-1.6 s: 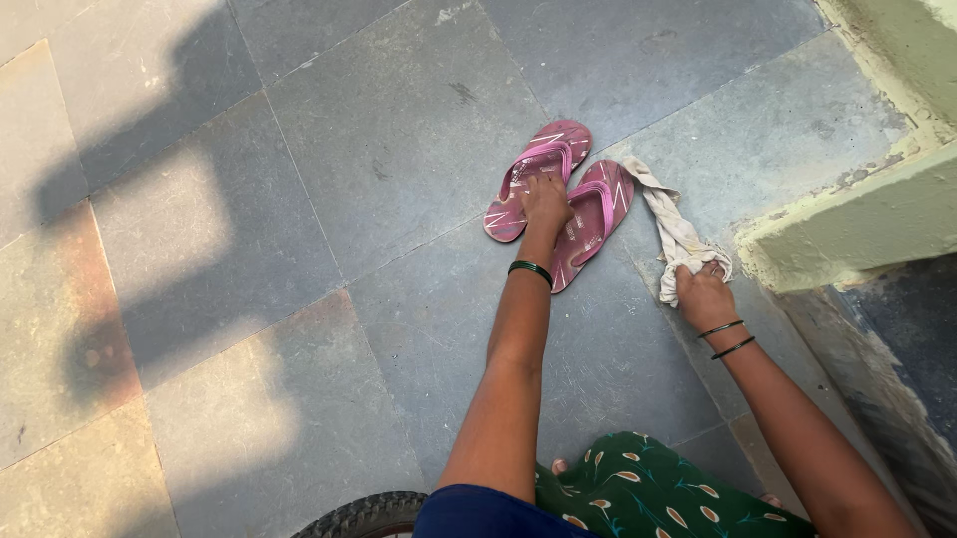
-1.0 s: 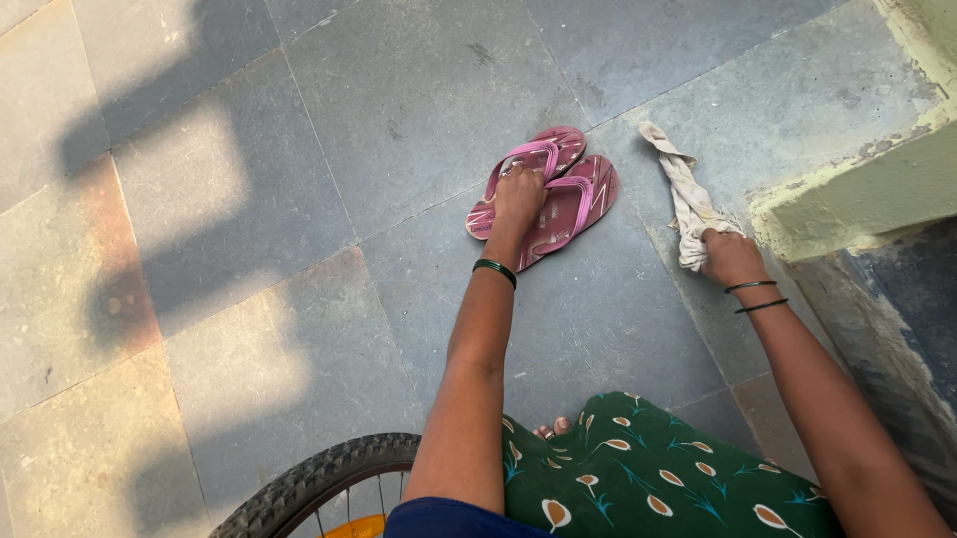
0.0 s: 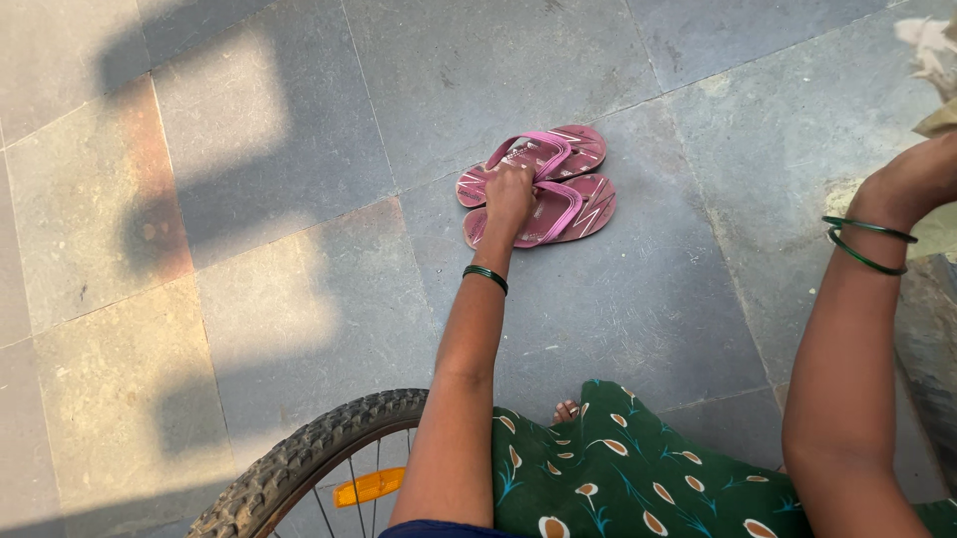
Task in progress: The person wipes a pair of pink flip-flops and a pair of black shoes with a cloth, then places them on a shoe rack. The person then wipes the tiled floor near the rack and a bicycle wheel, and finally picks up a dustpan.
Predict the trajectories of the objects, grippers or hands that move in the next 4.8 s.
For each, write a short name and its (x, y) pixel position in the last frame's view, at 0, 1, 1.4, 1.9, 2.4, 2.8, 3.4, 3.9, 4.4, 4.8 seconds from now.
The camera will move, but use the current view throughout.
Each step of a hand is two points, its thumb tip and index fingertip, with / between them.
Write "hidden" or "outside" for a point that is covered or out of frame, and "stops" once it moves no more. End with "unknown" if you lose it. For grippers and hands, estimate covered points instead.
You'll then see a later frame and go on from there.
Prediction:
pair of pink flip-flops: (538, 188) (526, 192) (529, 204) (494, 177) (493, 192) (485, 184) (478, 178) (491, 180) (582, 200) (817, 352)
off-white cloth: (930, 63) (640, 261) (596, 179) (708, 128) (679, 225) stops
left hand: (529, 188)/(528, 180) (518, 191)/(516, 182) (516, 201)/(515, 191) (474, 185)/(471, 170) (468, 199)/(465, 181) (457, 194)/(451, 169) (443, 190)/(439, 170) (460, 188)/(452, 175) (573, 209)/(572, 193) (846, 326)/(841, 296)
right hand: (942, 84)/(931, 74) (663, 271)/(647, 251) (614, 186)/(614, 167) (709, 139)/(711, 128) (567, 167)/(553, 129) (604, 123)/(613, 119) (714, 38)/outside (675, 170)/(681, 171) (684, 193)/(680, 194) (950, 309)/outside

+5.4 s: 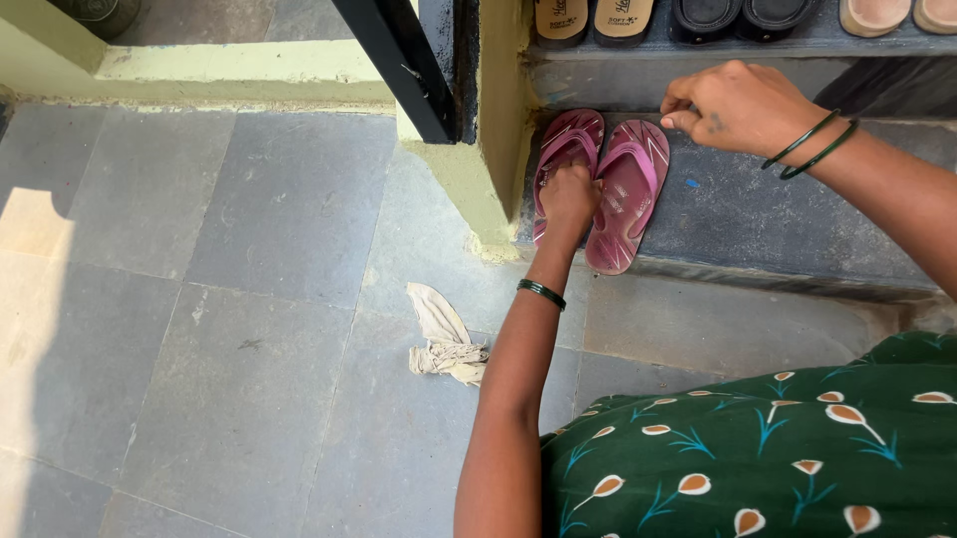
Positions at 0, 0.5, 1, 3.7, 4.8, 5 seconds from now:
off-white cloth: (446, 341) (446, 341) (446, 341) (446, 341) (446, 341) (494, 336)
left hand: (602, 181)/(582, 169) (540, 192)/(535, 192) (519, 222)/(512, 223) (516, 158)/(517, 138) (395, 324)/(393, 326) (428, 313)/(414, 317)
right hand: (668, 125)/(670, 112) (614, 179)/(591, 167) (603, 169)/(609, 169) unknown

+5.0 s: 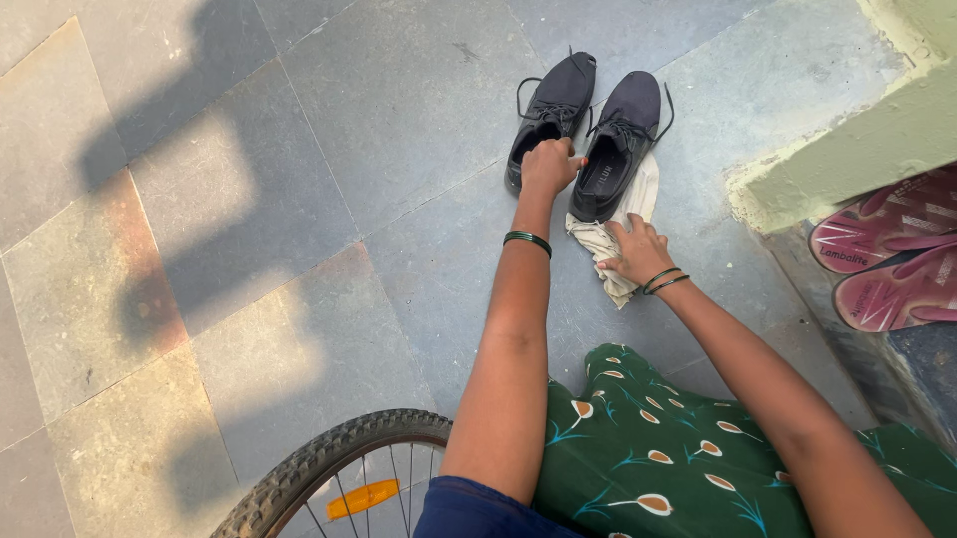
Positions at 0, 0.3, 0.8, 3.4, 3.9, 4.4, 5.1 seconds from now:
off-white cloth: (613, 244) (613, 241) (871, 109) outside (738, 290) (684, 145) (730, 226)
black lace-up shoe: (618, 143) (607, 134) (617, 155) (633, 144) (627, 162) (640, 189) (660, 239)
left hand: (582, 164)/(565, 154) (577, 176)/(563, 156) (565, 183)/(575, 178) (622, 151)/(597, 153) (623, 161)/(606, 159) (641, 162)/(603, 165) (644, 186)/(635, 174)
right hand: (601, 264)/(606, 226) (623, 272)/(615, 250) (848, 130)/(891, 82) outside (699, 265)/(691, 234) (722, 186)/(694, 165) (748, 215)/(753, 196)

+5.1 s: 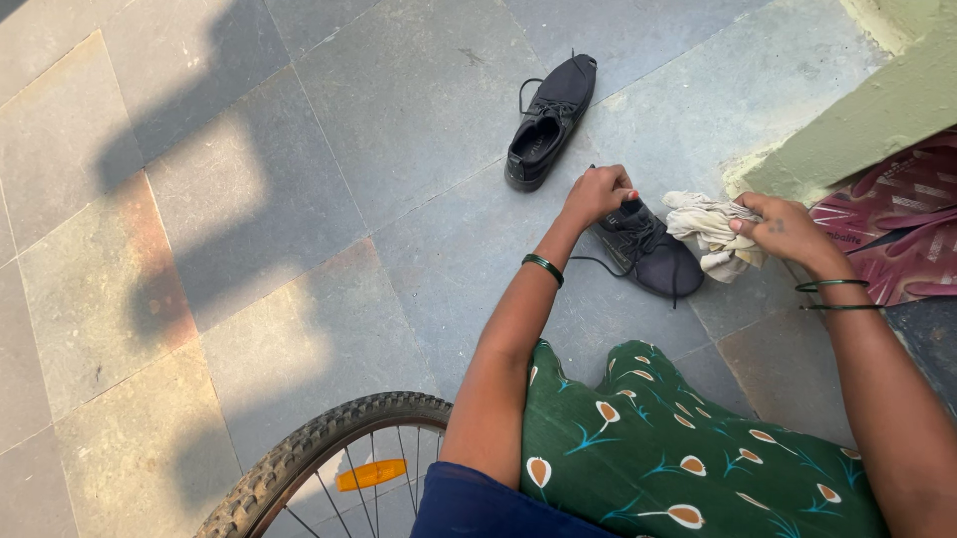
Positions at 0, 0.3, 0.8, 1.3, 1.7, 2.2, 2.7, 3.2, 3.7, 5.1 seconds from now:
off-white cloth: (712, 233) (721, 216) (734, 223) (677, 237) (658, 240) (667, 256) (679, 262) (679, 239) hidden (657, 242)
black lace-up shoe: (549, 121) (549, 121) (549, 121) (543, 139) (559, 192) (554, 126) (518, 168) (556, 144) (534, 164) (569, 227)
black lace-up shoe: (646, 244) (637, 228) (682, 110) (678, 133) stops
left hand: (631, 200)/(622, 190) (627, 238)/(613, 224) (643, 136)/(643, 118) (524, 195)/(526, 186) (543, 178)/(536, 214) (506, 154)/(529, 154) (499, 185)/(509, 173) (526, 155)/(532, 163) (522, 178)/(518, 190) (570, 208)/(564, 209)
right hand: (730, 225)/(734, 209) (744, 211)/(750, 199) (754, 216)/(761, 204) (696, 235)/(700, 223) (678, 239)/(681, 230) (684, 257)/(685, 248) (694, 263)/(697, 253) (689, 228)/(699, 225) unknown

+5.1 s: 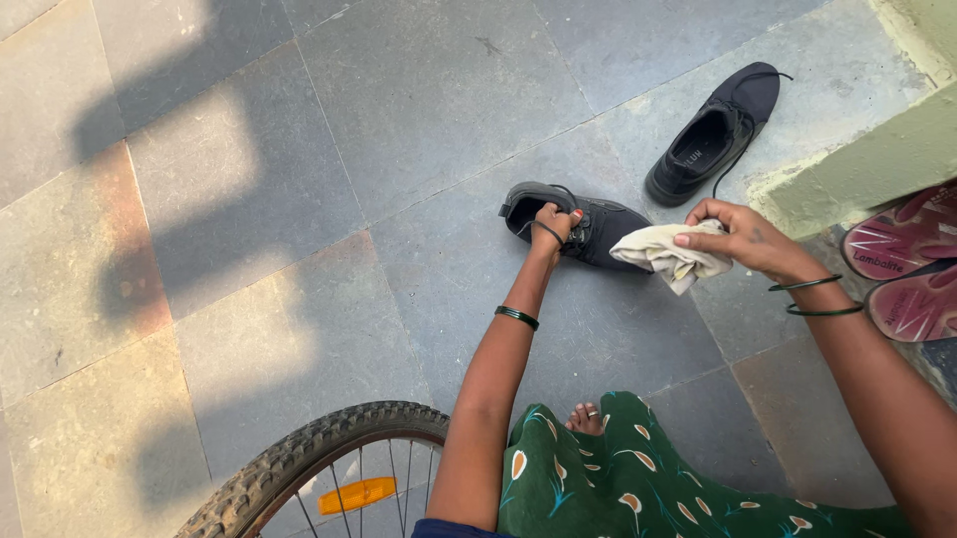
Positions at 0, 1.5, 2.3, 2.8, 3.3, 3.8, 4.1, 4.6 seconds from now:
off-white cloth: (670, 253) (657, 148) (884, 33) (704, 265) outside (693, 181) outside (720, 225)
black lace-up shoe: (583, 227) (619, 72) (647, 116) (582, 98) (602, 96) (620, 128) (632, 37) (603, 3)
left hand: (580, 210)/(573, 211) (622, 92)/(624, 78) (617, 57)/(637, 74) (602, 74)/(601, 60) (587, 68)/(590, 68) (616, 82)/(613, 93) (628, 93)/(615, 92) (604, 98)/(581, 97)
right hand: (681, 241)/(684, 235) (721, 189)/(722, 178) (943, 33)/outside (692, 219)/(673, 206) outside (722, 166)/(715, 159) outside (699, 190)/(688, 179)

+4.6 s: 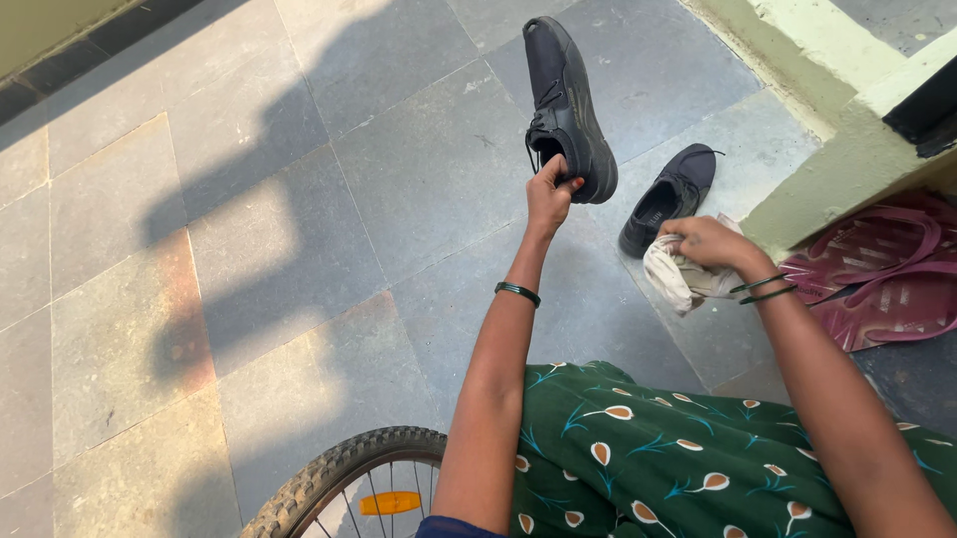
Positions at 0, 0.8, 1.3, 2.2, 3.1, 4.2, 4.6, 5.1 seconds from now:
off-white cloth: (688, 272) (702, 176) (639, 311) (595, 268) stops
black lace-up shoe: (568, 111) (593, 119) (581, 139) (581, 173) (592, 160) (777, 285) outside outside
black lace-up shoe: (670, 196) (670, 196) (670, 196) (676, 97) (648, 100) outside outside hidden
left hand: (579, 178)/(559, 179) (585, 190)/(566, 185) (573, 190)/(563, 182) (566, 219)/(574, 212) (577, 196)/(580, 192) (735, 128)/(756, 123) outside outside
right hand: (666, 244)/(656, 237) (740, 150)/(729, 137) (625, 270)/(610, 263) (636, 232)/(649, 204) (589, 212)/(607, 219) (907, 282)/(914, 277) outside outside

